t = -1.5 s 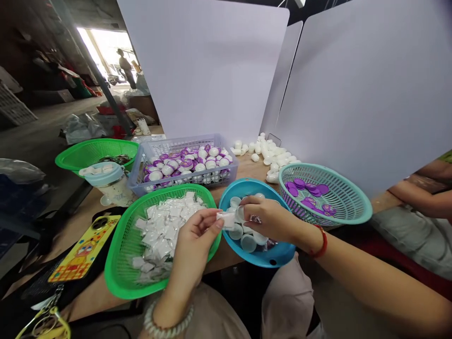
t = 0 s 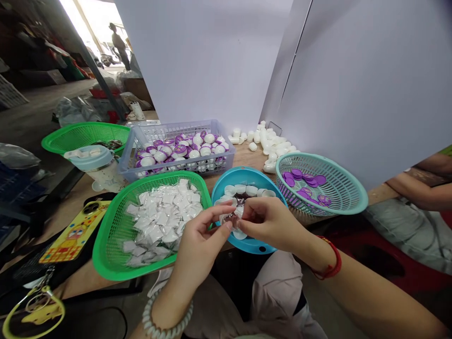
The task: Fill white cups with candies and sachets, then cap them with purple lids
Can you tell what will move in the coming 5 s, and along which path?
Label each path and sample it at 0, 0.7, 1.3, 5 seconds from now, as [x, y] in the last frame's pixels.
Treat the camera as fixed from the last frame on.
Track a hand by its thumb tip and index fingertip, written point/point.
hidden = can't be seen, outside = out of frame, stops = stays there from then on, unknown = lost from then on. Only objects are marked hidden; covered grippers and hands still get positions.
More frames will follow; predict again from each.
white plastic cup: [230, 220] [228, 215] [242, 213] [227, 176]
round purple lid: hidden hidden [278, 223] [227, 168]
dark wrapped candy: [230, 218] [228, 216] [244, 213] hidden
left hand: [236, 218]/[235, 208] [235, 210]/[230, 201] [252, 208]/[242, 200] [162, 235]/[169, 222]
right hand: [235, 223]/[251, 226] [307, 189]/[299, 183] [295, 212]/[277, 200] [220, 177]/[222, 168]

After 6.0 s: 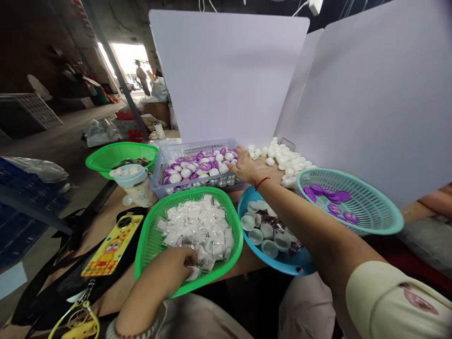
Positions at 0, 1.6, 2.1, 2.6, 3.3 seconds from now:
white plastic cup: hidden [266, 232] [234, 239] [198, 253] [235, 245]
small white sachet: hidden [265, 231] [234, 237] [198, 251] [234, 243]

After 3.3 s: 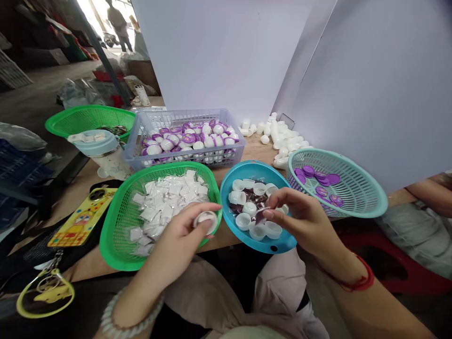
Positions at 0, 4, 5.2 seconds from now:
white plastic cup: [206, 222] [260, 233] [247, 236]
round purple lid: hidden [258, 222] [257, 233]
left hand: [217, 217]/[222, 210] [263, 230]/[252, 218] [256, 236]/[246, 210]
right hand: [260, 209]/[267, 213] [264, 245]/[257, 218] [257, 253]/[257, 226]

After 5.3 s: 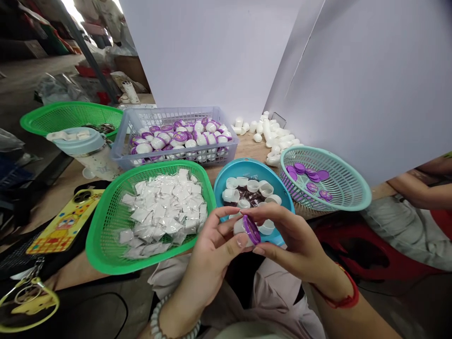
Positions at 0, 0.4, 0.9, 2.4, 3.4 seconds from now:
white plastic cup: [242, 232] [241, 230] [239, 229] [228, 235] [233, 237]
round purple lid: [251, 230] [247, 228] [243, 223] [274, 247] [266, 266]
left hand: [249, 231]/[240, 212] [244, 223]/[242, 213] [233, 220]/[239, 208] [218, 217]/[234, 221] [224, 230]/[233, 219]
right hand: [253, 247]/[249, 214] [254, 236]/[237, 213] [250, 233]/[236, 211] [281, 284]/[257, 228] [265, 309]/[247, 245]

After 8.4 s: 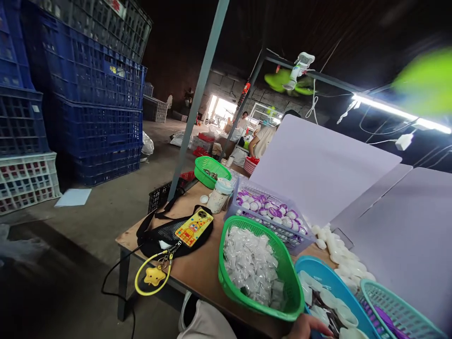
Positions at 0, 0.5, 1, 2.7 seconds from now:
white plastic cup: hidden outside outside [283, 198]
round purple lid: hidden outside outside [278, 197]

